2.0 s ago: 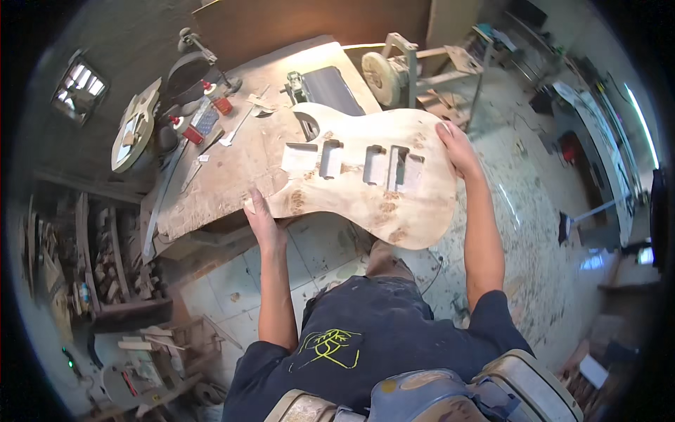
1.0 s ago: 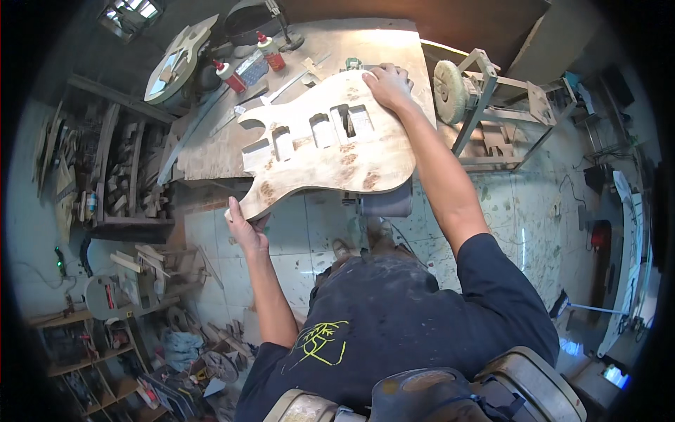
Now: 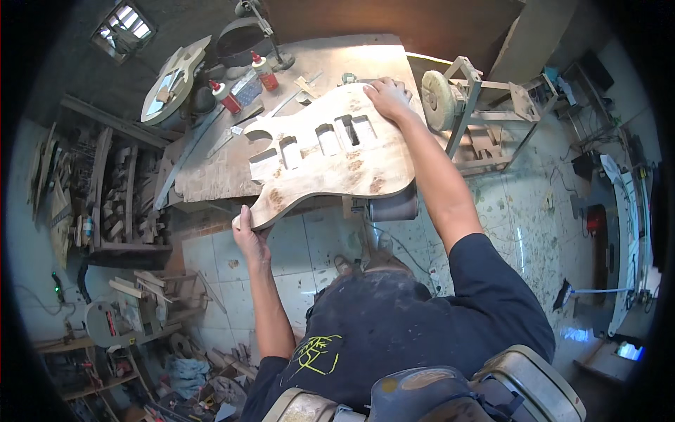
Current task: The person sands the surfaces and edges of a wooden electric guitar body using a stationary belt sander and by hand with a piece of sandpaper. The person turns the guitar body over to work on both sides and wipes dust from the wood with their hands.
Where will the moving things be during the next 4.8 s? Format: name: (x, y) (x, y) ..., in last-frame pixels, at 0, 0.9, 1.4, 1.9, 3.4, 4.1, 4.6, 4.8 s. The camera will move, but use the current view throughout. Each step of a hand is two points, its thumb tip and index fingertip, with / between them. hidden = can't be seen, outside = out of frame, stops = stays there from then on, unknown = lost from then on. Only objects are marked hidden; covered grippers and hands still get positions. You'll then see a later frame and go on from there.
unfinished wooden electric guitar body with burl top: (330, 150) (338, 143) (363, 146) (402, 149) (434, 147) (410, 156) (359, 168) (357, 164)
left hand: (244, 206)/(247, 208) (252, 198)/(254, 202) (283, 194)/(281, 200) (349, 127)/(338, 99) (402, 123)/(387, 95) (372, 139)/(356, 111) (325, 146)/(308, 156) (322, 147)/(306, 151)
right hand: (366, 89)/(371, 85) (374, 83)/(379, 79) (413, 110)/(417, 108) (454, 136)/(455, 126) (490, 135)/(485, 137) (465, 135)/(461, 134) (391, 111)/(395, 109) (384, 102)/(386, 99)

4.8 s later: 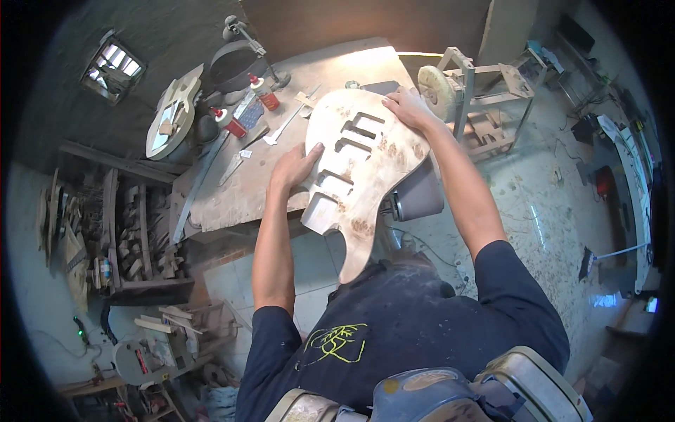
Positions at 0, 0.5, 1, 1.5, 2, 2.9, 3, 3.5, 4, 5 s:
unfinished wooden electric guitar body with burl top: (358, 164) (371, 162) (341, 158) (336, 151) (340, 145) (418, 102) (423, 98) (424, 98) (386, 106) (327, 151)
left hand: (323, 147)/(307, 151) (325, 145)/(320, 144) (287, 145)/(287, 150) (282, 136)/(282, 141) (290, 124)/(289, 129) (380, 77)/(367, 60) (388, 73)/(372, 57) (388, 78)/(371, 64) (349, 94)/(323, 82) (290, 139)/(278, 134)
right hand: (385, 102)/(386, 99) (395, 100)/(395, 98) (359, 91)/(359, 88) (353, 81)/(352, 79) (368, 76)/(371, 71) (476, 89)/(471, 90) (478, 83)/(472, 85) (472, 77)/(467, 81) (437, 75)/(433, 80) (355, 83)/(358, 87)

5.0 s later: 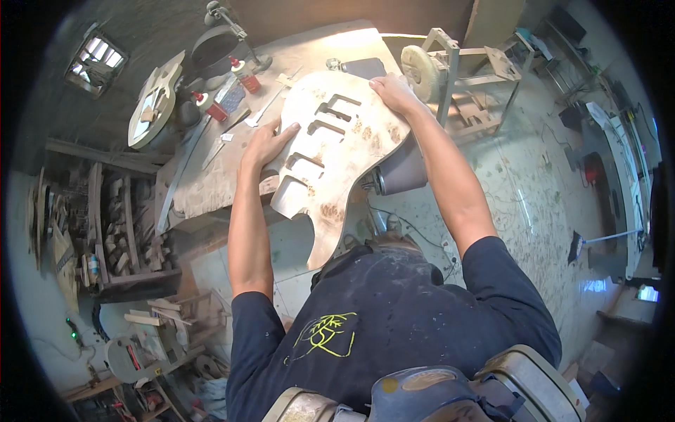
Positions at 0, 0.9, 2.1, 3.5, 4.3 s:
unfinished wooden electric guitar body with burl top: (332, 145) (415, 108) (412, 104) (350, 139) (427, 103)
left hand: (298, 126)/(288, 120) (379, 87)/(364, 70) (376, 88)/(356, 72) (315, 112)/(303, 110) (392, 80)/(379, 66)
right hand: (371, 83)/(373, 87) (473, 94)/(467, 96) (467, 86)/(463, 88) (403, 88)/(404, 89) (482, 90)/(477, 93)

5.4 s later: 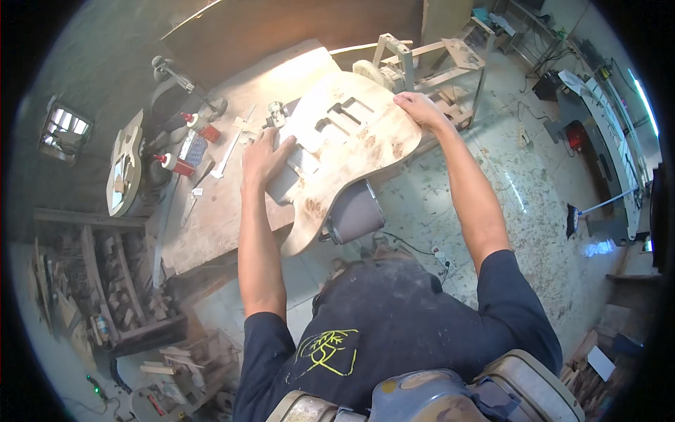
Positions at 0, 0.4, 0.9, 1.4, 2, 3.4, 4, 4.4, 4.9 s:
unfinished wooden electric guitar body with burl top: (336, 143) (297, 176) (288, 189) (322, 173) (375, 131) (319, 163) (282, 195) (303, 187) (298, 157)
left hand: (292, 140)/(274, 135) (259, 168)/(247, 174) (250, 182)/(238, 178) (278, 166)/(266, 158) (329, 115)/(316, 100) (281, 152)/(261, 155) (243, 184)/(233, 185) (268, 170)/(258, 167) (244, 153)/(263, 163)
right hand: (393, 100)/(393, 103) (341, 108)/(342, 111) (331, 119)/(335, 117) (380, 118)/(380, 119) (442, 109)/(437, 111) (376, 107)/(377, 111) (321, 123)/(324, 121) (355, 120)/(360, 121) (370, 36)/(360, 41)

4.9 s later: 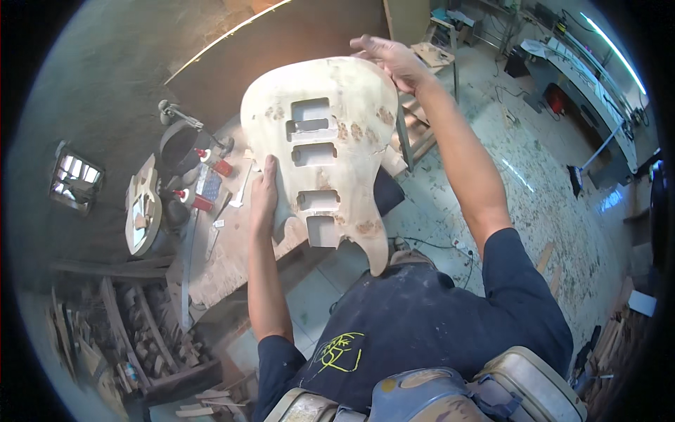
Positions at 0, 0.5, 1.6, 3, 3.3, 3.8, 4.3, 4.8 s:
unfinished wooden electric guitar body with burl top: (320, 156) (270, 145) (229, 156) (232, 164) (228, 169) (226, 236) (210, 243) (213, 242)
left hand: (272, 157)/(288, 170) (231, 181)/(254, 165) (210, 210)/(226, 182) (219, 217)/(232, 191) (224, 210)/(238, 183) (248, 211)/(273, 198) (253, 219)/(263, 223) (258, 226)/(269, 230)
right hand: (361, 42)/(352, 51) (339, 81)/(313, 93) (357, 70)/(357, 84) (326, 118)/(331, 130) (326, 122)/(319, 118) (332, 363)/(263, 323) (336, 324)/(300, 299) (325, 275)/(304, 254)

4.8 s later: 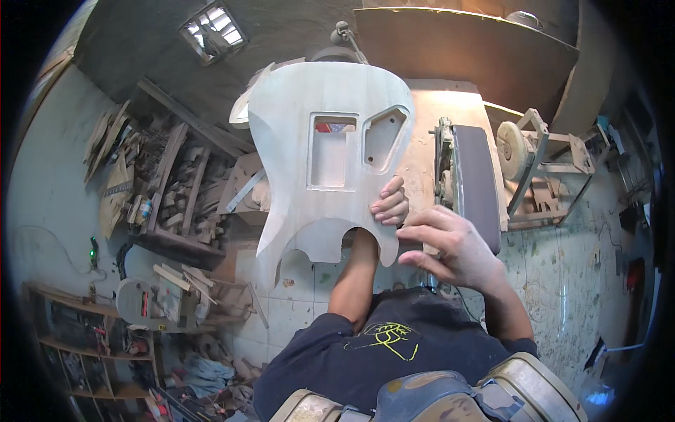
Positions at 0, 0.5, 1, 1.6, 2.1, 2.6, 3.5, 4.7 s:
unfinished wooden electric guitar body with burl top: (328, 168) (344, 167) (388, 167) (411, 153) (419, 149) (422, 155) (448, 151) (463, 146)
left hand: (375, 185)/(380, 194) (384, 196)/(393, 208) (418, 190)/(431, 213) (428, 189)/(445, 215) (429, 186)/(455, 215) (440, 195)/(462, 219) (357, 171)/(395, 167) (351, 138)/(408, 135)
right hand: (406, 265)/(404, 238) (466, 119)/(467, 101) (461, 78)/(457, 97) (502, 89)/(487, 101) (498, 94)/(492, 117) (507, 102)/(498, 124) (548, 114)/(545, 139) (554, 123)/(540, 136)

